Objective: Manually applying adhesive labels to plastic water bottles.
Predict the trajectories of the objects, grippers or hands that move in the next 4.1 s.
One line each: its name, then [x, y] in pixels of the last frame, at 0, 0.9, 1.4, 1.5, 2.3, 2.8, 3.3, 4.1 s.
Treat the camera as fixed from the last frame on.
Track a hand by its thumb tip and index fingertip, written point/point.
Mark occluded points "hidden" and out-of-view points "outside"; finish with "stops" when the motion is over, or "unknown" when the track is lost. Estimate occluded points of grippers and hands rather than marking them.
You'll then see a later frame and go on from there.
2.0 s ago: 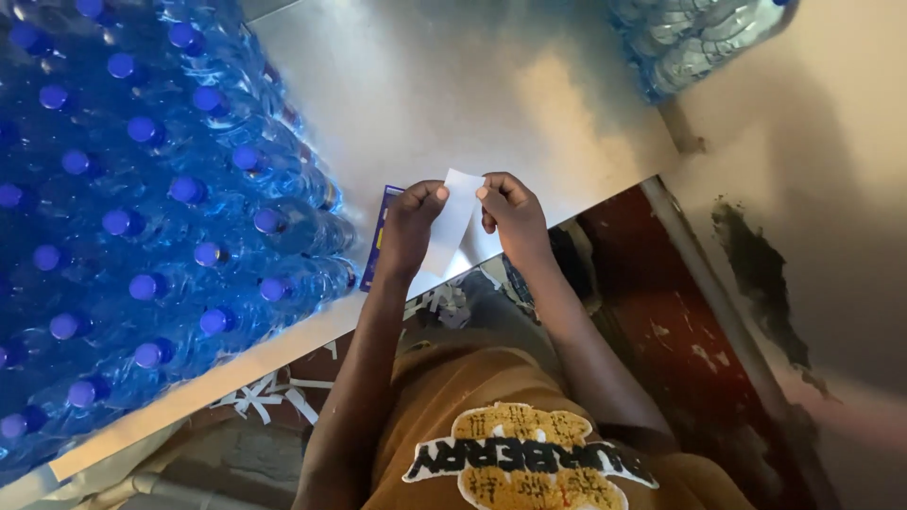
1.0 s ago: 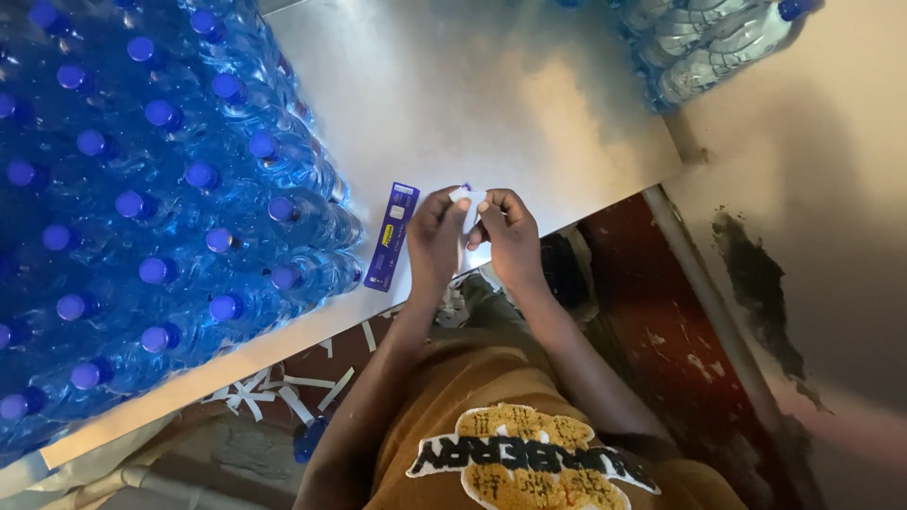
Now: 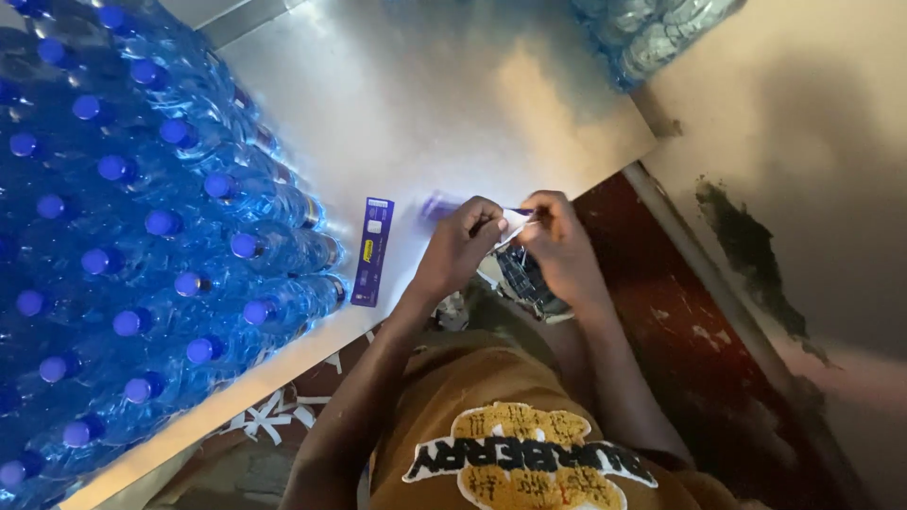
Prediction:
purple adhesive label: [489, 220] [455, 138] [662, 190] [673, 197] [564, 168] [485, 220] stops
plastic water bottle with blue cap: [680, 41] [680, 41] [680, 41] [695, 21] [502, 152] [486, 183] [495, 180] [495, 181]
left hand: [499, 217]/[503, 225] [485, 193]/[488, 177] [631, 94]/[618, 60] [674, 72]/[656, 24] [526, 147]/[489, 137] [489, 205]/[473, 213] [482, 211]/[475, 221] [475, 212]/[469, 217]
right hand: [529, 223]/[529, 213] [516, 213]/[502, 206] [693, 227]/[709, 221] [716, 226]/[723, 228] [594, 170]/[599, 169] [528, 211]/[524, 217] [531, 219]/[528, 224] [520, 212]/[514, 221]

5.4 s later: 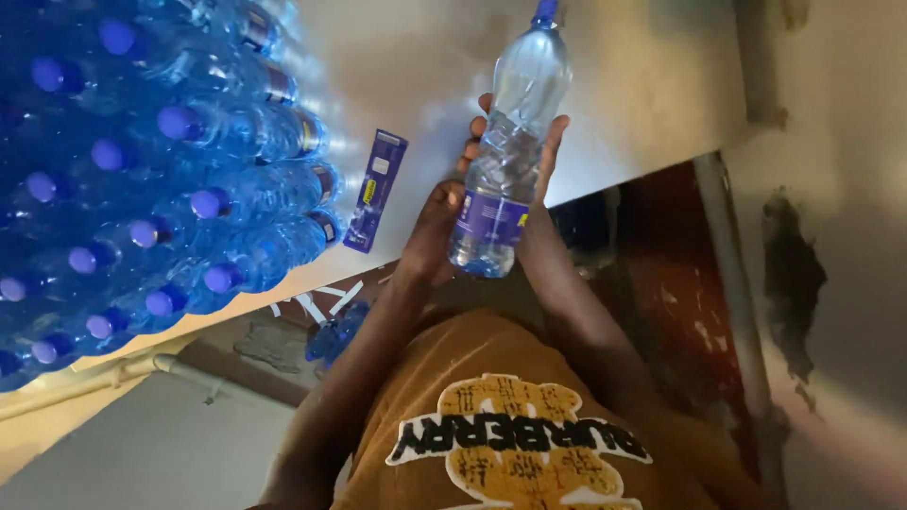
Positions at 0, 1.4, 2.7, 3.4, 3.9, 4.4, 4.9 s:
purple adhesive label: [492, 220] outside hidden hidden outside stops
plastic water bottle with blue cap: [512, 146] outside hidden hidden outside stops
purple adhesive label: [374, 191] [374, 191] [424, 155] [458, 131] [308, 110] [462, 147] [618, 111]
left hand: [461, 185]/[469, 193] [357, 272]/[368, 263] [413, 138]/[428, 133] [440, 132]/[451, 132] [257, 112]/[257, 98] [437, 134]/[443, 118] [423, 177]/[429, 185]
right hand: [559, 121]/[482, 100] outside [442, 145]/[435, 146] [463, 147]/[464, 133] [494, 258]/[503, 251] [492, 146]/[485, 133] [690, 120]/[697, 122]

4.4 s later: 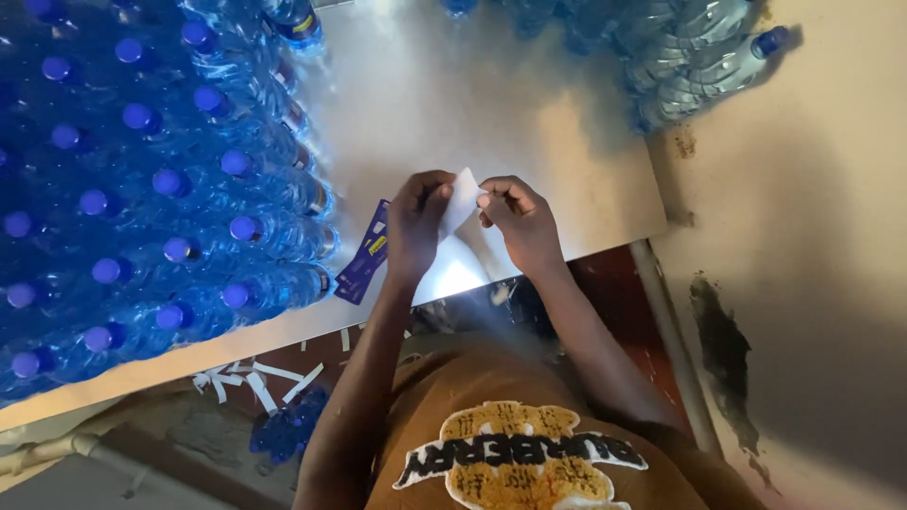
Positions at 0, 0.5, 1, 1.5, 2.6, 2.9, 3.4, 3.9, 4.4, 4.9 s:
purple adhesive label: [459, 203] [573, 188] [775, 130] [679, 90] [473, 178] [472, 173] [472, 160] [457, 168] [449, 180] [460, 158]
plastic water bottle with blue cap: hidden hidden outside outside [479, 135] [475, 131] [475, 124] [460, 130] [449, 142] [464, 111]
left hand: [446, 186]/[450, 176] [423, 228]/[426, 237] [514, 198]/[503, 184] outside [457, 188]/[449, 186] [450, 192]/[446, 195] [455, 185]/[447, 193] [439, 181]/[432, 198] [429, 196]/[437, 207] [437, 148]/[447, 163]
right hand: [486, 200]/[480, 192] [626, 194]/[630, 196] [804, 174]/[804, 181] [719, 153]/[747, 151] [499, 198]/[501, 193] [499, 193]/[501, 193] [501, 179]/[500, 185] [473, 171]/[473, 182] [459, 194]/[455, 174] [502, 117]/[448, 112]

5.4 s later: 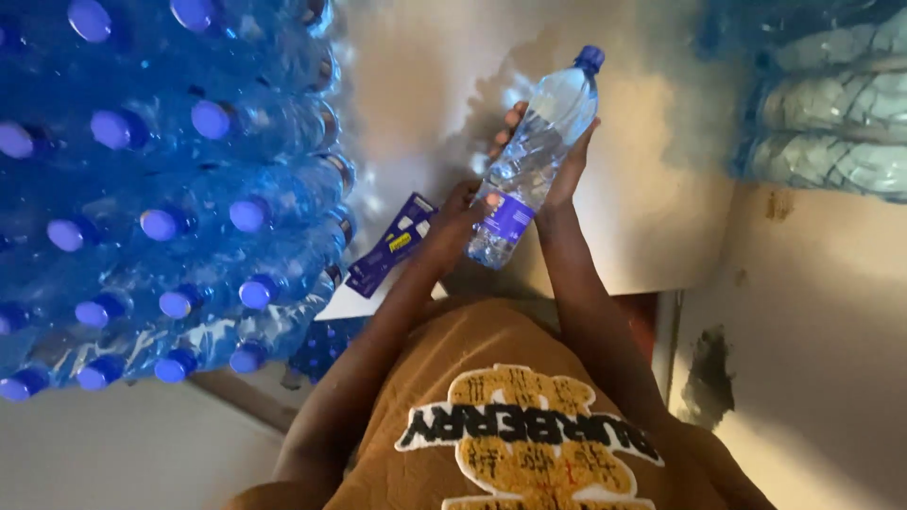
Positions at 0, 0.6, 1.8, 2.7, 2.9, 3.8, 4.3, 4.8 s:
purple adhesive label: [505, 217] hidden [353, 58] stops
plastic water bottle with blue cap: [536, 159] [419, 46] outside stops
purple adhesive label: [395, 244] [399, 243] [424, 230] [482, 230] [440, 242] [463, 294] [670, 223] [634, 286]
left hand: [493, 189]/[487, 180] [408, 199]/[414, 196] [421, 206]/[429, 193] [464, 220]/[469, 215] [422, 220]/[426, 207] [478, 269]/[472, 245] [435, 244]/[435, 246] [568, 298]/[553, 274]
right hand: [594, 118]/[518, 107] [406, 75]/[429, 28] [444, 225]/[439, 224] [494, 242]/[498, 227] [483, 241]/[492, 234] [484, 240]/[482, 230] [771, 238]/[757, 234] [703, 287]/[685, 285]

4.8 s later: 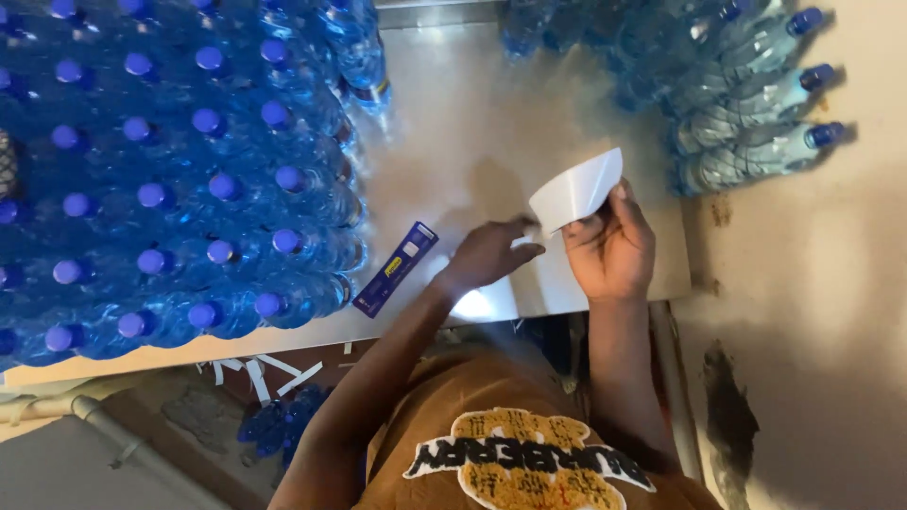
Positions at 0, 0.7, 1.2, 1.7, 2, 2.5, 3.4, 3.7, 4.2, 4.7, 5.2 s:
purple adhesive label: [577, 191] [524, 210] [583, 149] [806, 65] [691, 184] [581, 174] [483, 239] [478, 236] [475, 231] [456, 233] [477, 217]
plastic water bottle with blue cap: [527, 25] [527, 25] [527, 25] [527, 25] outside [521, 36] [493, 161] [493, 159] [484, 160] [465, 173] [489, 150]
left hand: [542, 252]/[529, 243] [521, 239]/[513, 206] [495, 330]/[494, 318] [504, 299]/[494, 304] [548, 63]/[517, 13] [533, 95]/[493, 84] [477, 222]/[453, 221] [472, 224]/[454, 222] [463, 214]/[451, 226] [444, 208]/[447, 227] [464, 189]/[457, 196]
right hand: [627, 185]/[612, 182] [561, 215]/[536, 202] [677, 165]/[677, 173] [796, 193]/[790, 167] [737, 212]/[760, 207] [646, 177]/[651, 169] [521, 237]/[518, 241] [521, 233]/[517, 238] [502, 220]/[501, 224] [474, 237]/[475, 218] [521, 140]/[464, 133]

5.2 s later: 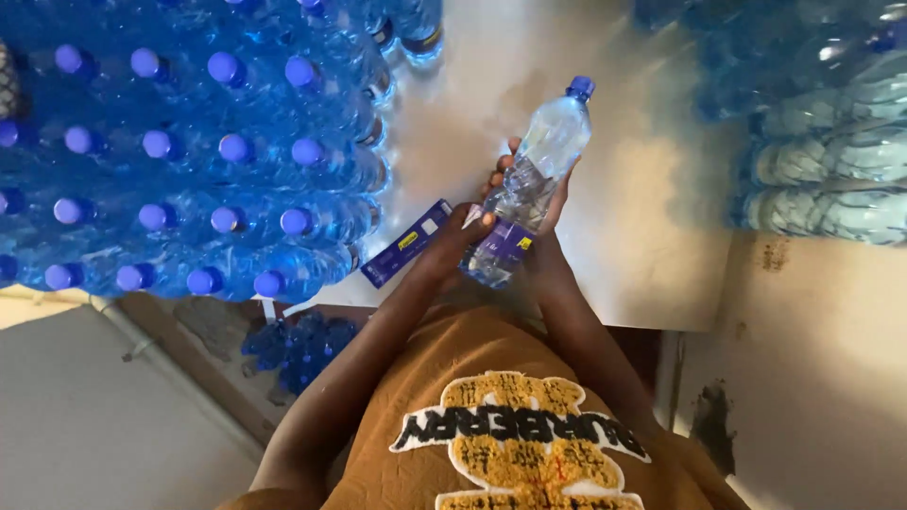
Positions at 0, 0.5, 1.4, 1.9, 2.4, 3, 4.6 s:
purple adhesive label: [503, 238] [520, 259] [392, 105] [402, 109] [402, 109] [402, 109] hidden
plastic water bottle with blue cap: [531, 184] [558, 199] [397, 52] [404, 67] [404, 67] [404, 67] hidden
purple adhesive label: [407, 242] [407, 242] [412, 241] [436, 228] [456, 234] [484, 220] hidden
left hand: [495, 210]/[488, 205] [521, 234]/[508, 207] [389, 267]/[399, 273] [408, 250]/[408, 243] [457, 210]/[464, 201] [464, 216]/[470, 216] [444, 315]/[429, 312]
right hand: [572, 157]/[511, 137] [616, 172]/[537, 149] [404, 77]/[427, 26] [448, 208]/[450, 205] [472, 231]/[476, 218] [462, 241]/[483, 217] outside

